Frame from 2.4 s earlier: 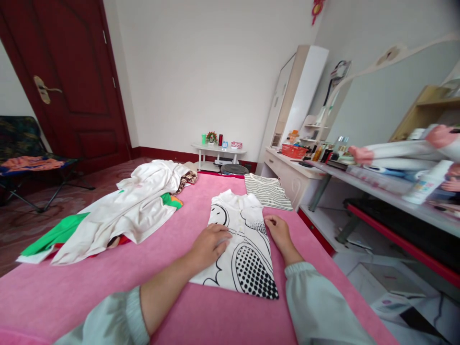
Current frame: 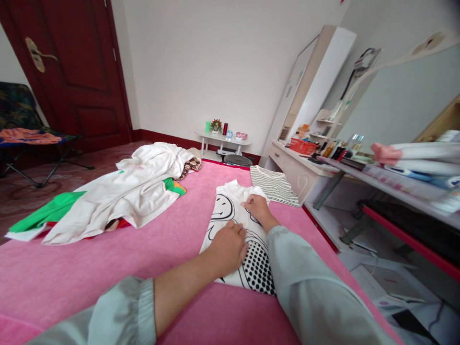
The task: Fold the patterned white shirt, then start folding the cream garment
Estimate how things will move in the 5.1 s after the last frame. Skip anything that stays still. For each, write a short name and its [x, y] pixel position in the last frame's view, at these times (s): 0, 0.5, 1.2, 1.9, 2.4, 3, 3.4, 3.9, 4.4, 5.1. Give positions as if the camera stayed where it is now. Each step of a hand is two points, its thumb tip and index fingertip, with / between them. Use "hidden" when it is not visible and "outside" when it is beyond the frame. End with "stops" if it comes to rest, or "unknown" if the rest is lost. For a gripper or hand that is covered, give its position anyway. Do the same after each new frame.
white shirt with black cartoon pattern: [241, 221] [241, 221] [241, 222] [238, 222] [240, 222] [242, 230] [247, 231] [247, 218] [266, 207] [273, 182]
left hand: [249, 244]/[248, 236] [248, 244]/[247, 238] [244, 240]/[245, 239] [223, 188]/[222, 189] [222, 190]/[223, 186] [220, 225]/[217, 212] [227, 233]/[235, 217] [280, 280]/[288, 283] [220, 203]/[218, 195] unknown
right hand: [243, 205]/[247, 206] [238, 210]/[245, 208] [246, 206]/[247, 208] [221, 236]/[215, 217] [222, 235]/[217, 217] [265, 213]/[269, 215] [252, 216]/[259, 210] [246, 221]/[246, 217] [262, 194]/[266, 199] [279, 178]/[278, 181]

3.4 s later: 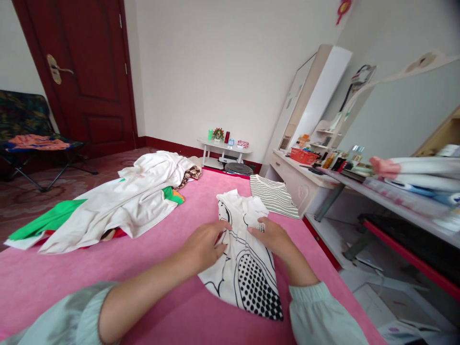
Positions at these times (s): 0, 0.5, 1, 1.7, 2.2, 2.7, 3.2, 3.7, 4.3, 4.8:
white shirt with black cartoon pattern: [243, 244] [243, 231] [261, 218] [272, 191] [272, 196] stops
left hand: [222, 246]/[231, 230] [273, 301]/[282, 304] [218, 213]/[216, 205] unknown
right hand: [249, 228]/[257, 221] [242, 233]/[243, 229] [259, 206]/[263, 212] [278, 189]/[277, 192] [285, 193]/[284, 192] unknown

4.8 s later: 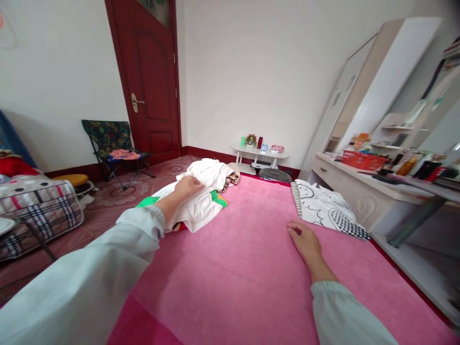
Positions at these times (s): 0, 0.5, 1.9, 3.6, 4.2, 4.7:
cream T-shirt: [195, 194] [201, 191] [262, 235] [248, 239] [290, 233] [302, 224]
left hand: [200, 187]/[198, 186] [207, 171]/[205, 172] [240, 212]/[240, 208] unknown
right hand: [291, 228]/[287, 225] [291, 228]/[286, 226] [344, 219]/[353, 211] [228, 273]/[219, 271] [341, 216]/[346, 212] [340, 199]/[349, 193]

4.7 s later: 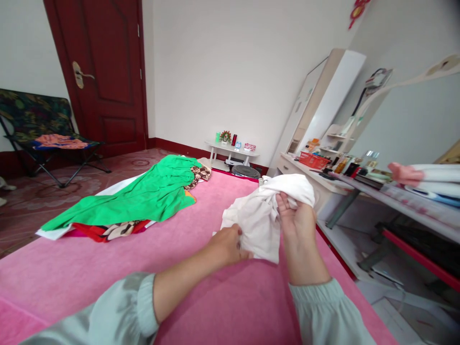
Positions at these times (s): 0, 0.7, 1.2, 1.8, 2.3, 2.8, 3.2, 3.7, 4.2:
cream T-shirt: [262, 216] [241, 201] [236, 225] [232, 233] [226, 229] [226, 224] [227, 230] [238, 224] [238, 218]
left hand: [252, 256]/[243, 237] [187, 170]/[182, 169] [172, 176]/[170, 175] [205, 199]/[204, 193] [190, 189]/[191, 191] [185, 179]/[182, 183] [236, 200]/[239, 191] [197, 203]/[198, 202] [199, 195]/[204, 178]
right hand: [293, 192]/[300, 186] [299, 189]/[301, 183] [325, 189]/[326, 188] [276, 207]/[277, 205] [270, 216]/[273, 215] unknown

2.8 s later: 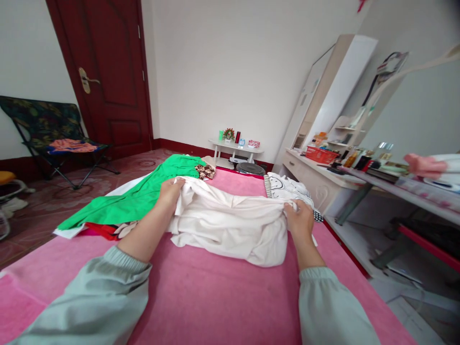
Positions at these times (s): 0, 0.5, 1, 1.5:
cream T-shirt: [231, 222] [232, 228] [244, 222] [243, 215]
left hand: [189, 177]/[187, 182] [241, 198]/[244, 189] [202, 202]/[203, 200] [204, 194]/[208, 176]

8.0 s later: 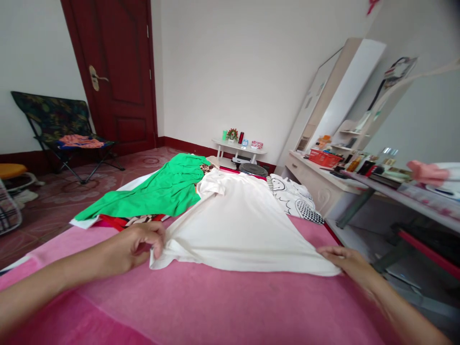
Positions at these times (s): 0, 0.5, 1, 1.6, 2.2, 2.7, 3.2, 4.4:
cream T-shirt: [241, 227] [240, 252] [232, 257] [221, 243] [219, 240] [217, 238] [216, 239] hidden
right hand: [321, 249]/[318, 250] [365, 292]/[354, 287] [305, 278]/[298, 274] [246, 228]/[243, 231] stops

